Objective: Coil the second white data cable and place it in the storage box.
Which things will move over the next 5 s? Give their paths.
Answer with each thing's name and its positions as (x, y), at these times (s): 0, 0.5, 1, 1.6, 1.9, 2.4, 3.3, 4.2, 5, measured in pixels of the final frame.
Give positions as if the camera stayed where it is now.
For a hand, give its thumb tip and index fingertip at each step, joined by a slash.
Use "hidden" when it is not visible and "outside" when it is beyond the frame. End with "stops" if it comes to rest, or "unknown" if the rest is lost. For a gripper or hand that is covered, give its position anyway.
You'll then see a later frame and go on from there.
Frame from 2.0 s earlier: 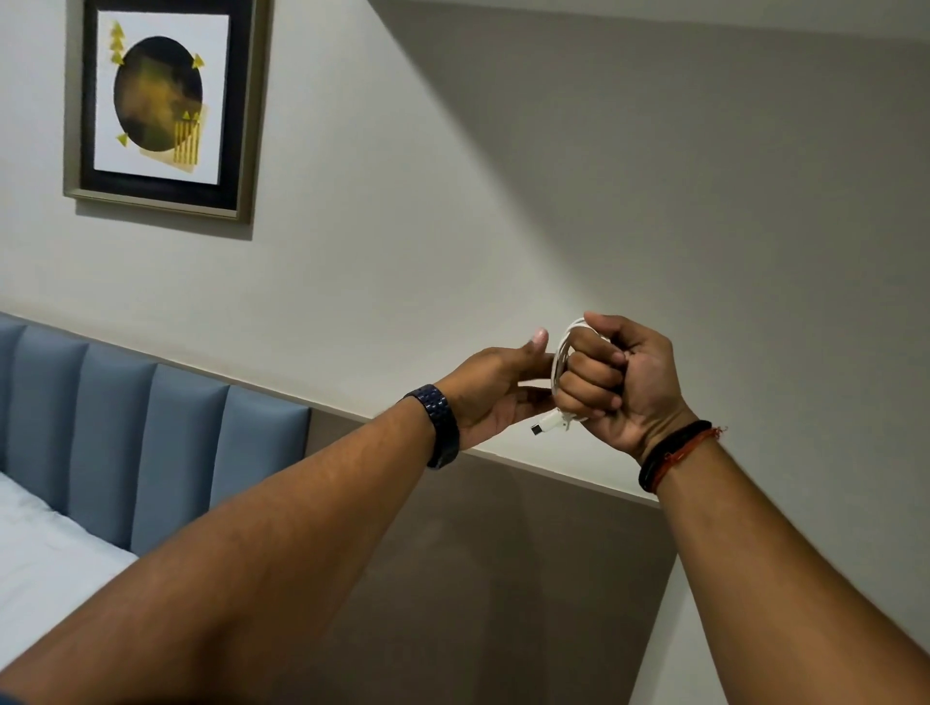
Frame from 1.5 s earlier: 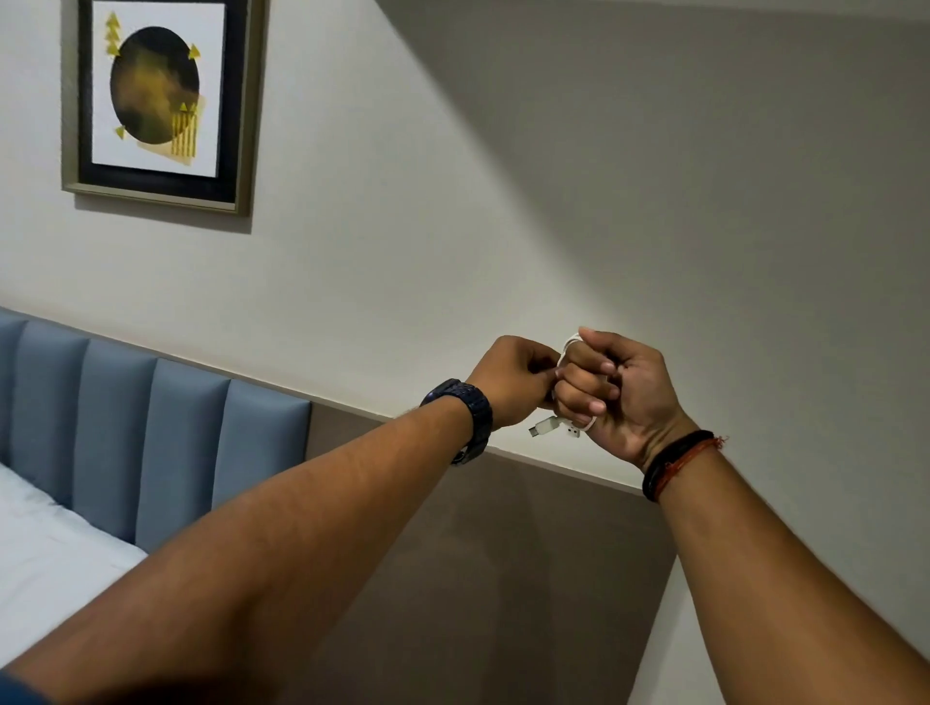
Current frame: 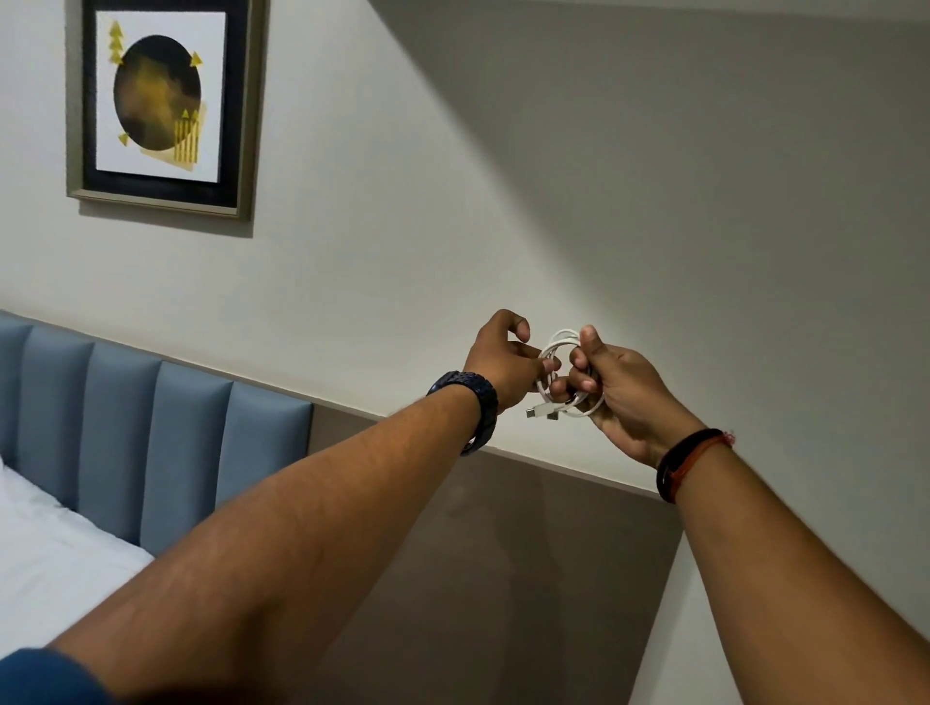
white data cable: (567, 374) (562, 382) (553, 401) (544, 385) (542, 384) (552, 379) (557, 387) (548, 474) outside
left hand: (541, 366)/(526, 342) (543, 381)/(544, 354) (534, 394)/(549, 386) (515, 339)/(517, 344) (496, 355)/(496, 360) (530, 362)/(517, 389) (540, 372)/(542, 390) (537, 462)/(530, 458) outside
right hand: (583, 326)/(576, 367) (581, 337)/(562, 375) (565, 356)/(559, 394) (561, 341)/(561, 385) (558, 335)/(557, 384) (585, 317)/(575, 377) (575, 344)/(569, 391) (558, 465)/(567, 480) outside

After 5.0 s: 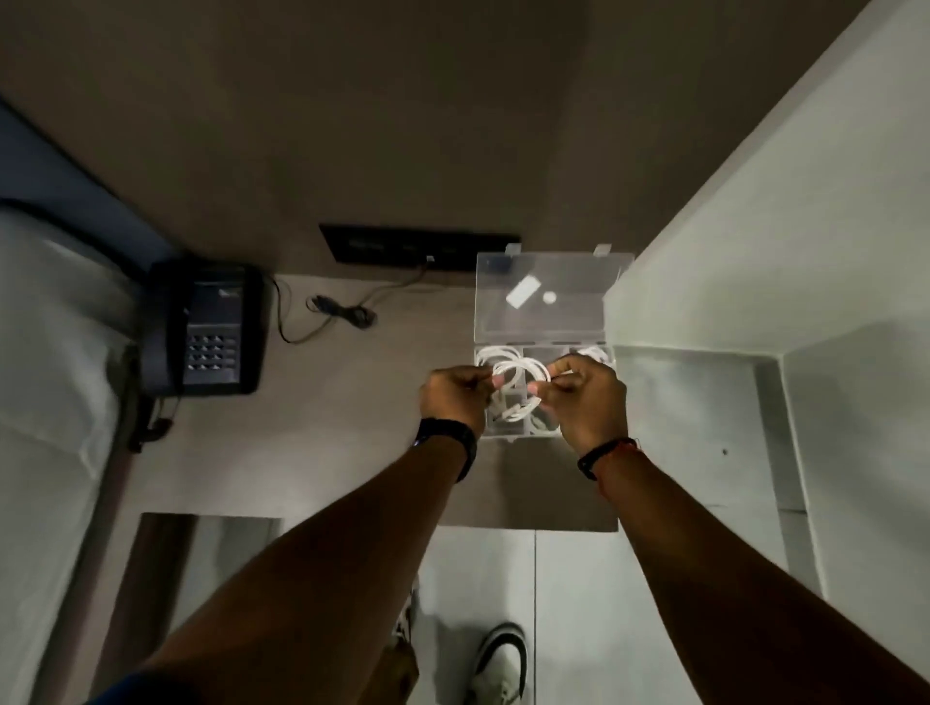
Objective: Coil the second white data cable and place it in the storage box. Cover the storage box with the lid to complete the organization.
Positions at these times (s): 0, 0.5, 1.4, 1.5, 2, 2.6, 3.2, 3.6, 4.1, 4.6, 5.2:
white data cable: (517, 390) (505, 403) (499, 414) (499, 414) (494, 418) (496, 421) (492, 421) (498, 420) (490, 413) stops
left hand: (499, 385)/(493, 377) (491, 397)/(492, 394) (493, 408)/(484, 403) (494, 409)/(484, 400) (485, 412)/(485, 408) (494, 404)/(482, 394) (489, 402)/(488, 401) (494, 422)/(494, 410) (477, 408)/(478, 401) (453, 271)/(475, 303) (465, 341)/(463, 338)
right hand: (531, 389)/(547, 386) (516, 401)/(529, 403) (523, 406)/(529, 407) (524, 411)/(530, 409) (521, 415)/(525, 416) (525, 414)/(522, 408) (517, 413)/(526, 411) (515, 406)/(523, 410) (508, 422)/(513, 416) (628, 283)/(619, 304) (608, 348)/(603, 354)

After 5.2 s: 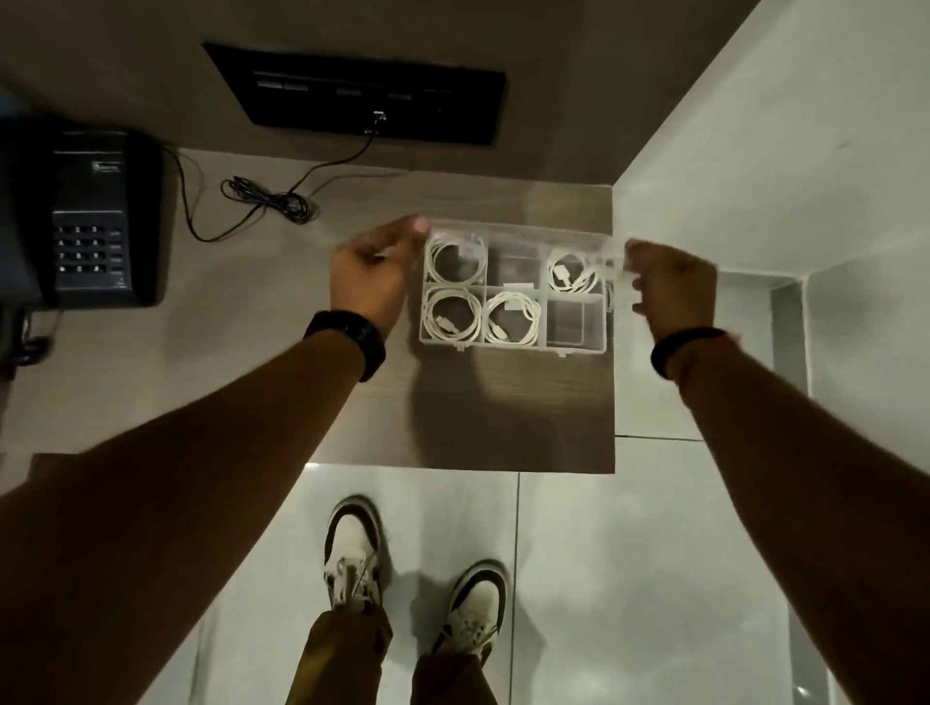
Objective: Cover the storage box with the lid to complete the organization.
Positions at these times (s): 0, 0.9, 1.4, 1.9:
clear plastic storage box with hinged lid: (514, 288) (512, 284) (514, 274) (517, 221)
left hand: (424, 224)/(423, 221) (457, 343)/(445, 297) (454, 334)/(447, 293) (459, 314)/(462, 244)
right hand: (623, 240)/(614, 250) (560, 354)/(566, 314) (564, 344)/(572, 310) (556, 306)/(581, 228)

